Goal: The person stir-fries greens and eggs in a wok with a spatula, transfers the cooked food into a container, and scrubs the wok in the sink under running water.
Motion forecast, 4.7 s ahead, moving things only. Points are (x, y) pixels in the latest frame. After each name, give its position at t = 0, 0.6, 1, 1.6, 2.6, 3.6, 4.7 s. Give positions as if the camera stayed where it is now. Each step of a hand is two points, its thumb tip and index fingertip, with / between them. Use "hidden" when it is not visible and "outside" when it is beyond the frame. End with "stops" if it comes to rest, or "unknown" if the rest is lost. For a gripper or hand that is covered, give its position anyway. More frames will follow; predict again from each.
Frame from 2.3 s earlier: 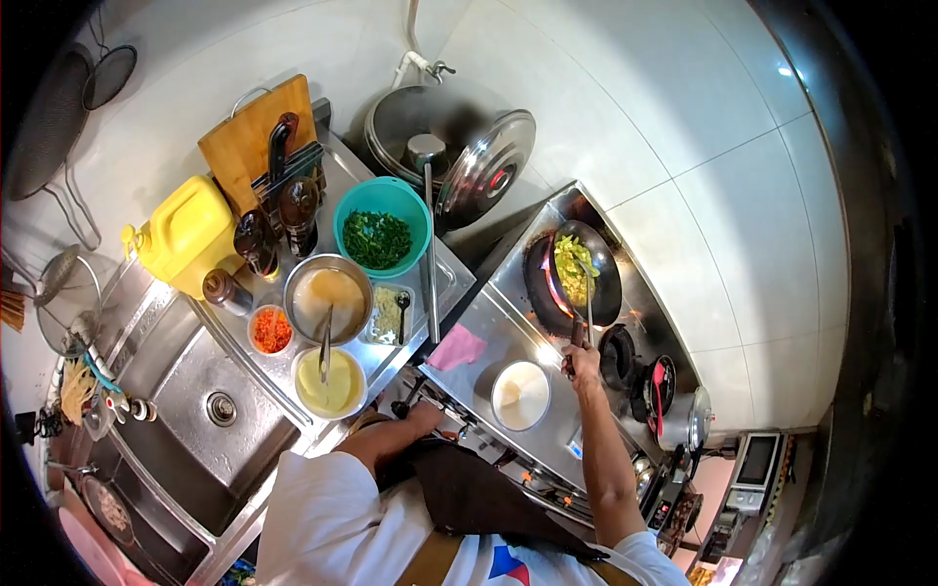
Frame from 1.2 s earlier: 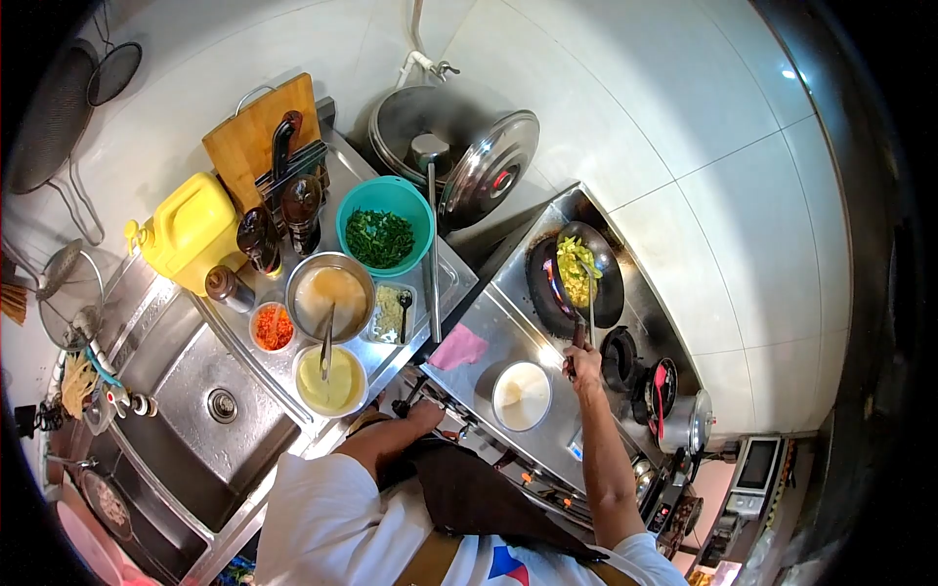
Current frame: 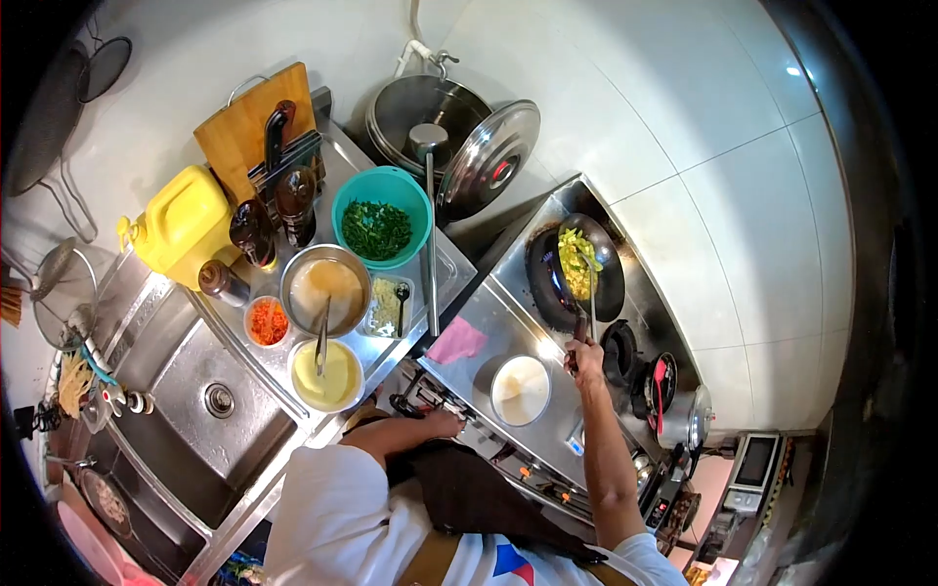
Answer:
black wok with red-brown handle: (589, 267) (594, 270) (602, 277) (600, 274) (598, 285) (581, 265) (581, 265)
long metal spatula: (592, 292) (590, 300) (584, 301) (630, 301) (607, 343) (581, 328) (581, 328)
large empty white bowl: (520, 390) (520, 390) (520, 390) (520, 390) (520, 390) (526, 393) (577, 405)
left hand: (457, 430)/(453, 426) (459, 426)/(460, 424) (518, 386)/(512, 389) (579, 354)/(575, 350) (572, 371)/(565, 373) (505, 399)/(502, 389) (482, 553)/(477, 545)
right hand: (569, 343)/(572, 340) (562, 344)/(566, 341) (579, 354)/(591, 342) (649, 320)/(652, 324) (632, 416)/(631, 401) (501, 512)/(493, 517) outside

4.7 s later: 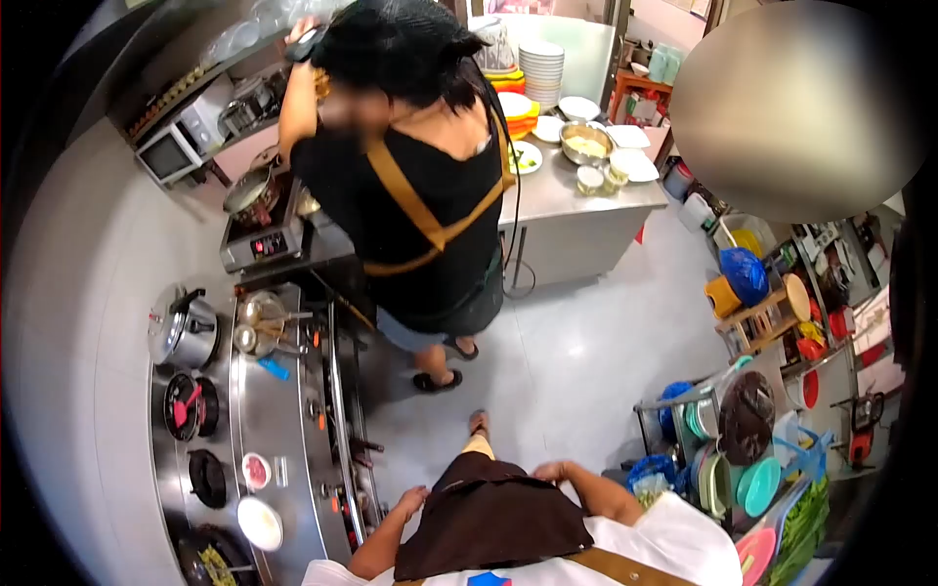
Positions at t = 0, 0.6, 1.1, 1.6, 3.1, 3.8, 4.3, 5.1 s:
black wok with red-brown handle: (213, 563) (213, 563) (213, 563) (213, 563) (213, 563) (213, 563) (213, 566) outside
long metal spatula: (234, 568) (234, 568) (234, 568) (234, 568) (177, 565) (207, 556) stops
left hand: (431, 488)/(431, 485) (469, 442)/(468, 441) (519, 560)/(519, 560) outside outside outside outside outside
right hand: (525, 483)/(528, 486) (583, 401)/(576, 405) (521, 431)/(519, 432) (422, 535)/(420, 531) (164, 557)/(164, 553) (204, 542)/(204, 537) (197, 531)/(196, 526) (193, 523)/(192, 521)

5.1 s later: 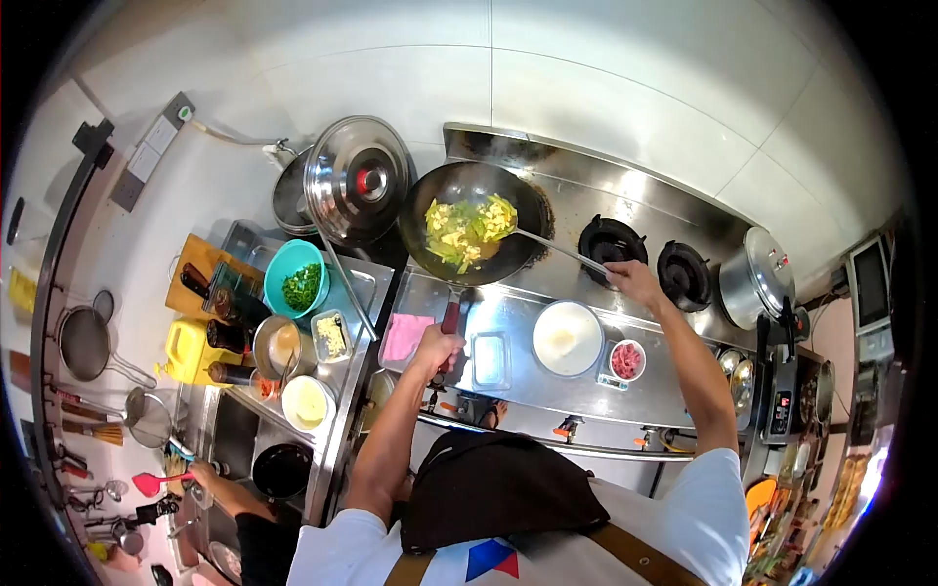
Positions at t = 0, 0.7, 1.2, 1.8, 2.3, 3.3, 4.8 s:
black wok with red-brown handle: (469, 221) (463, 257) (464, 252) (459, 247) (458, 247) (462, 251) (450, 235)
long metal spatula: (550, 243) (559, 299) (565, 328) (544, 366) (516, 372) (512, 248) (544, 382)
left hand: (464, 341)/(456, 342) (439, 384)/(429, 384) (432, 377)/(425, 374) (435, 372)/(428, 373) (440, 374)/(435, 375) (440, 377)/(437, 379) (430, 359)/(426, 356)
right hand: (610, 276)/(607, 266) (621, 331)/(615, 317) (638, 368)/(632, 354) (616, 381)/(609, 370) (568, 377)/(569, 374) (576, 253)/(569, 244) (610, 410)/(606, 396)

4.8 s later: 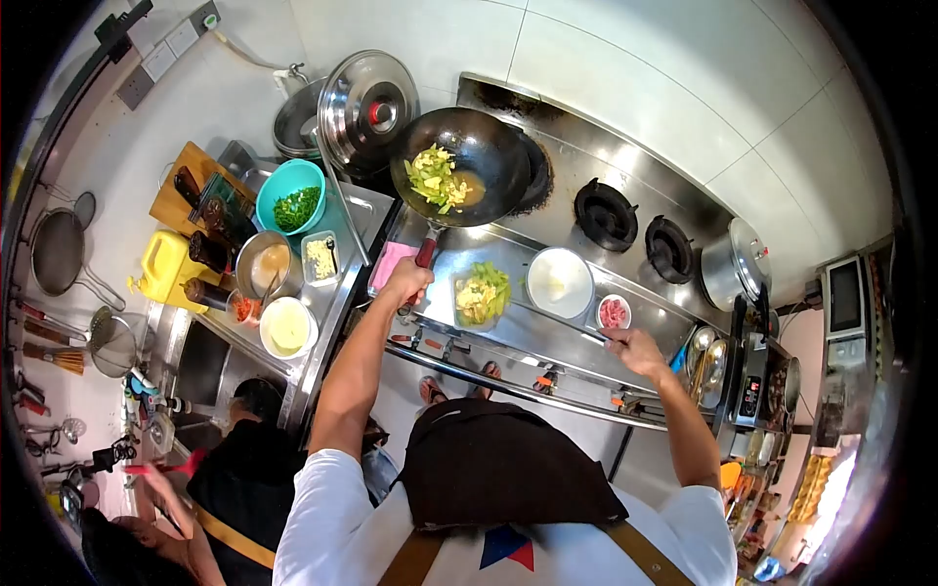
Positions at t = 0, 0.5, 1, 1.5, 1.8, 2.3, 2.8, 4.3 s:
long metal spatula: (544, 314) (504, 293) (529, 299) (534, 296) (536, 297) (537, 294) (555, 220) (520, 215)
right hand: (609, 343)/(604, 331) (562, 299)/(563, 300) (592, 315)/(591, 316) (597, 319)/(598, 316) (609, 322)/(599, 311) (609, 322)/(603, 310) (635, 251)/(629, 239) (580, 256)/(577, 247)

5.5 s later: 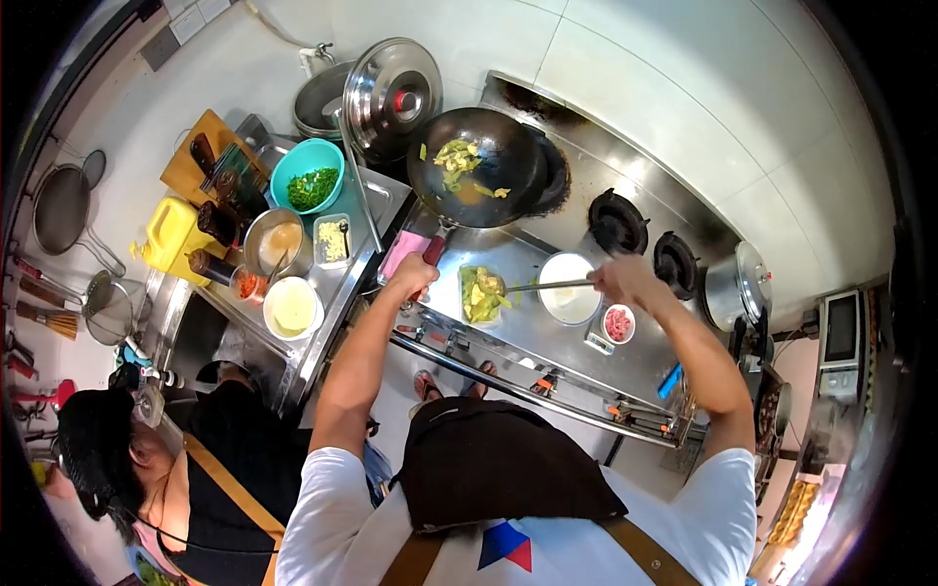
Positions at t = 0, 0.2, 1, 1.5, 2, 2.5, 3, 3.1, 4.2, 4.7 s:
black wok with red-brown handle: (476, 167) (475, 168) (478, 168) (480, 168) (481, 169) (484, 170) (493, 170) (494, 168) (488, 170) (477, 186)
long metal spatula: (538, 286) (528, 274) (554, 292) (557, 289) (555, 305) (583, 225) (534, 146) (531, 142) (528, 169) (504, 202)
left hand: (435, 276)/(431, 278) (438, 277)/(434, 277) (442, 278)/(439, 278) (444, 280)/(441, 277) (444, 281)/(441, 278) (452, 284)/(450, 286) (461, 285)/(459, 288) (458, 284)/(456, 286) (437, 283)/(435, 279) (407, 313)/(408, 304)
right hand: (601, 288)/(595, 283) (593, 255)/(591, 255) (621, 316)/(620, 313) (630, 324)/(622, 312) (628, 341)/(619, 327) (652, 269)/(650, 266) (584, 166)/(578, 164) (578, 167)/(574, 167) (586, 217)/(574, 192) (579, 250)/(567, 228)

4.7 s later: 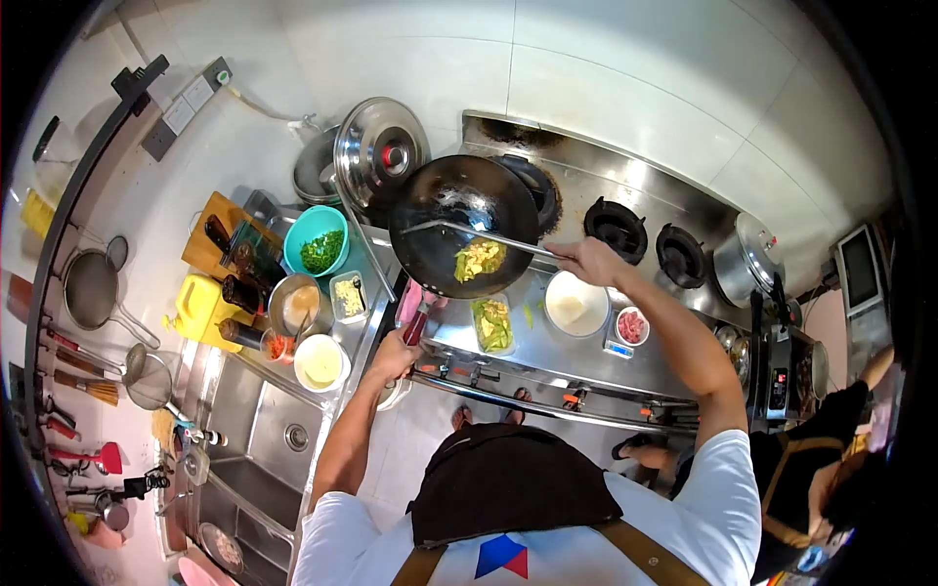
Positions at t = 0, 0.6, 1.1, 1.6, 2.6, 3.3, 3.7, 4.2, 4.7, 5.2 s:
black wok with red-brown handle: (463, 226) (450, 251) (447, 265) (444, 286) (449, 296) (450, 297) (453, 299) (447, 299) (444, 298) (419, 294)
long metal spatula: (487, 236) (492, 250) (531, 294) (538, 297) (550, 315) (544, 314) (553, 312) (547, 312) (559, 313) (556, 316)
left hand: (421, 351)/(420, 343) (400, 378)/(398, 364) (418, 401)/(408, 395) (434, 430)/(424, 420) (454, 436)/(442, 428) (458, 437)/(447, 431) (462, 438)/(451, 432) (459, 438)/(448, 433) (452, 437)/(443, 431) (434, 435)/(426, 431)
right hand: (564, 265)/(549, 247) (578, 294)/(555, 272) (604, 309)/(581, 295) (620, 283)/(593, 278) (620, 323)/(600, 314) (613, 313)/(591, 305) (626, 309)/(603, 301) (622, 311)/(599, 303) (641, 308)/(618, 301) (635, 310)/(611, 305)

